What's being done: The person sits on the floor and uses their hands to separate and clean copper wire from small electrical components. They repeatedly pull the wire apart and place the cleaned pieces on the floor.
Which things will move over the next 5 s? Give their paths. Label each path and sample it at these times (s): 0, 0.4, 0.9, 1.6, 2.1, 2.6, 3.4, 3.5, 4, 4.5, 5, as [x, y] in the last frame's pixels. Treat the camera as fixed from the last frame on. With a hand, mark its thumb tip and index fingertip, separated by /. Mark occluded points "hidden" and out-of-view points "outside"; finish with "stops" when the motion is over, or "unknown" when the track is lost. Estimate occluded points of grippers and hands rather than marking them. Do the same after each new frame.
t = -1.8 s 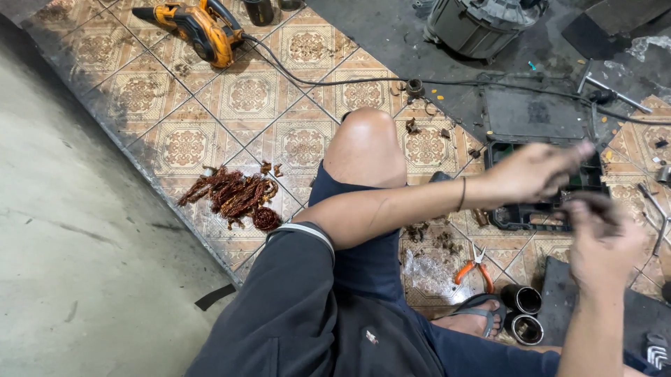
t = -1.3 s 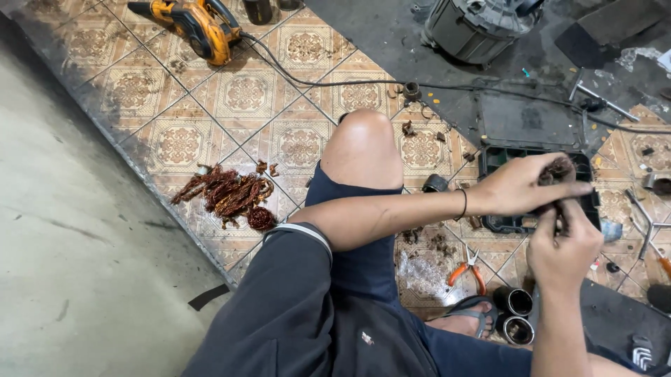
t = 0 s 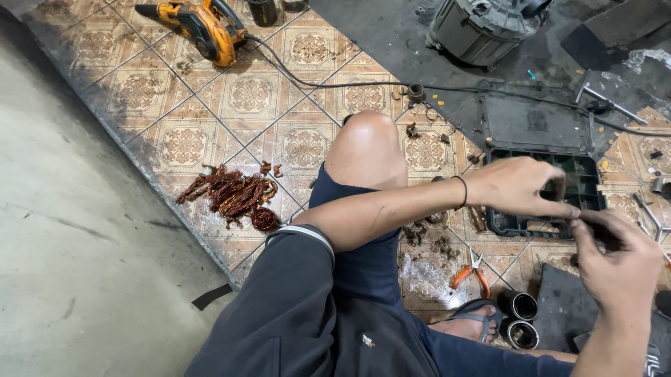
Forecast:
coiled copper wire bundle: [556, 188] [577, 201] [560, 188] [541, 229] hidden hidden [568, 173] [563, 177] [562, 168] [539, 168] [538, 164]
small dark motor part with windings: [603, 234] [618, 239] [626, 241] [616, 249] [608, 255] [615, 248] [590, 228] [576, 224] [559, 215] [546, 205] [553, 199]
left hand: [579, 217]/[552, 200] [583, 212]/[578, 213] [596, 174]/[566, 200] [586, 226]/[534, 228] [588, 229]/[538, 233] [600, 213]/[551, 232] [591, 181]/[589, 181] [591, 182]/[588, 185] [586, 172]/[593, 181] [566, 171]/[567, 182] [564, 127]/[544, 153]
right hand: [577, 225]/[576, 216] [588, 219]/[588, 218] [592, 217]/[621, 190] [583, 213]/[567, 202] [576, 239]/[574, 222] [588, 221]/[589, 219] [576, 205]/[589, 198] [567, 203]/[575, 198] [554, 195]/[550, 195] [546, 195]/[549, 188] [543, 193]/[549, 182]

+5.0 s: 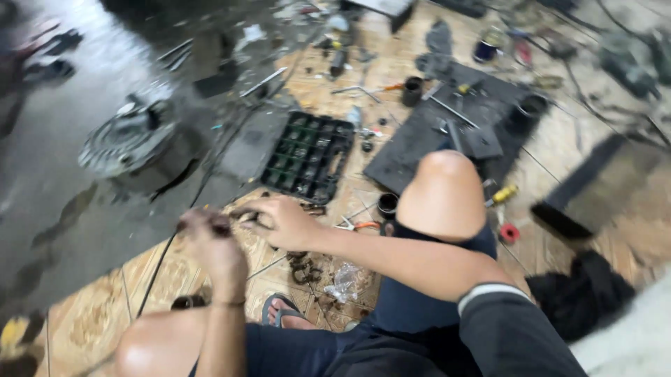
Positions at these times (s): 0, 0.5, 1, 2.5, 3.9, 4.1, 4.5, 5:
coiled copper wire bundle: [217, 224] [174, 240] [247, 218] [224, 251] hidden [218, 233] [251, 209] [248, 214]
small dark motor part with windings: [252, 218] [271, 222] [274, 197] [297, 184] [292, 178] [283, 192] [261, 207] [263, 196]
left hand: [183, 208]/[211, 214] [167, 226]/[173, 236] [252, 220]/[259, 229] [216, 236]/[233, 242] [217, 227]/[234, 225] [238, 236]/[235, 227] [287, 222]/[251, 194] [257, 214]/[270, 216]
right hand: [243, 226]/[236, 218] [256, 232]/[259, 235] [254, 209]/[254, 206] [270, 195]/[275, 193] [269, 189]/[273, 189] [261, 197]/[262, 200] [234, 210]/[239, 205] [237, 201]/[235, 198]

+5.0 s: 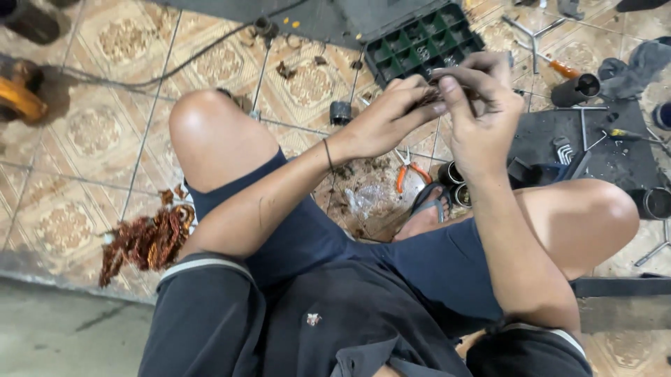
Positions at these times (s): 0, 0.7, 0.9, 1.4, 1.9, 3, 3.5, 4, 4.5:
coiled copper wire bundle: [428, 97] [372, 48] [405, 101] [374, 80] [378, 39] [399, 106] [398, 98] [405, 103] hidden
small dark motor part with windings: [474, 96] [422, 109] [431, 107] [428, 104] [415, 107] [461, 89] [464, 111] hidden hidden
left hand: [443, 108]/[440, 119] [402, 50]/[402, 49] [454, 116]/[430, 110] [387, 41]/[392, 81] [390, 48]/[401, 36] [411, 139]/[405, 127] [408, 110]/[393, 125] [412, 120]/[402, 126] [399, 119]/[398, 128]
right hand: [442, 76]/[438, 69] [400, 105]/[393, 101] [415, 106]/[410, 89] [408, 115]/[407, 101] [397, 98]/[392, 96] [433, 97]/[444, 81] [433, 113]/[431, 68] [442, 85]/[419, 64] [414, 95]/[406, 64]

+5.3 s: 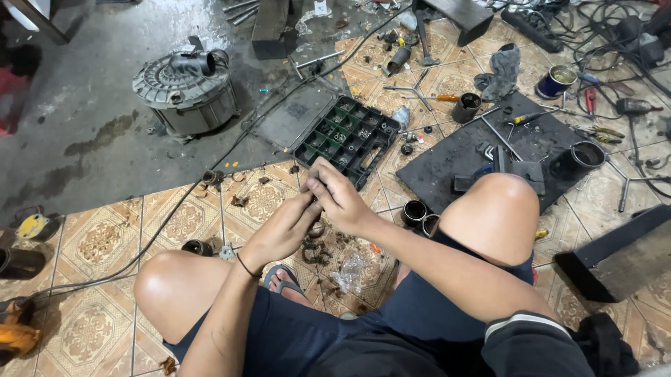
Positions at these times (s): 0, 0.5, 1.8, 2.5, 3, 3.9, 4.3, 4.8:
coiled copper wire bundle: hidden [306, 190] hidden [249, 185] [301, 179] [307, 211] [311, 208] [310, 205]
small dark motor part with windings: hidden [334, 186] [342, 177] [310, 205] [330, 181] [339, 192] [345, 188] [337, 179]
left hand: [320, 206]/[322, 216] [303, 193]/[310, 214] [311, 176]/[330, 189] [232, 164]/[252, 181] [304, 186]/[308, 196] [311, 195]/[320, 210] [315, 195]/[312, 223] [311, 192]/[318, 183]
right hand: [308, 179]/[302, 188] [313, 175]/[301, 170] [313, 169]/[310, 162] [299, 208]/[295, 210] [312, 188]/[308, 176] [319, 192]/[310, 193] [317, 195]/[313, 195] [323, 191]/[316, 183]

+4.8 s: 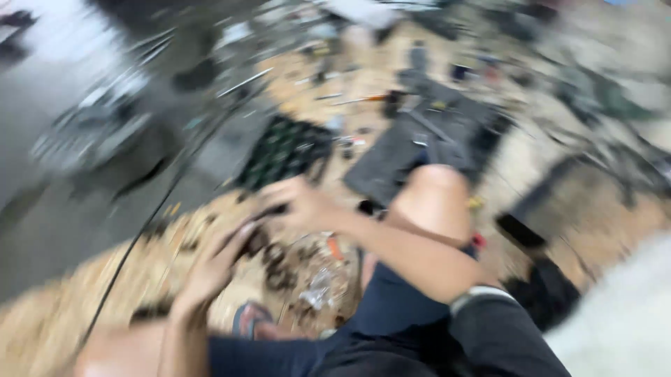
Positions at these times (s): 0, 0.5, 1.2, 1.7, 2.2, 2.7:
coiled copper wire bundle: [255, 240] [228, 245] [205, 231] [216, 255] [210, 253] [219, 246]
small dark motor part with windings: [275, 210] [272, 205] [245, 217] [247, 220] [249, 229] [243, 214]
left hand: [251, 228]/[260, 216] [220, 226]/[223, 249] [204, 221]/[216, 242] [220, 234]/[222, 258] [209, 251]/[201, 274] [217, 235]/[231, 245]
right hand: [262, 225]/[255, 218] [254, 224]/[232, 201] [237, 232]/[232, 229] [227, 231]/[205, 228] [228, 247]/[206, 246] [223, 230]/[216, 230]

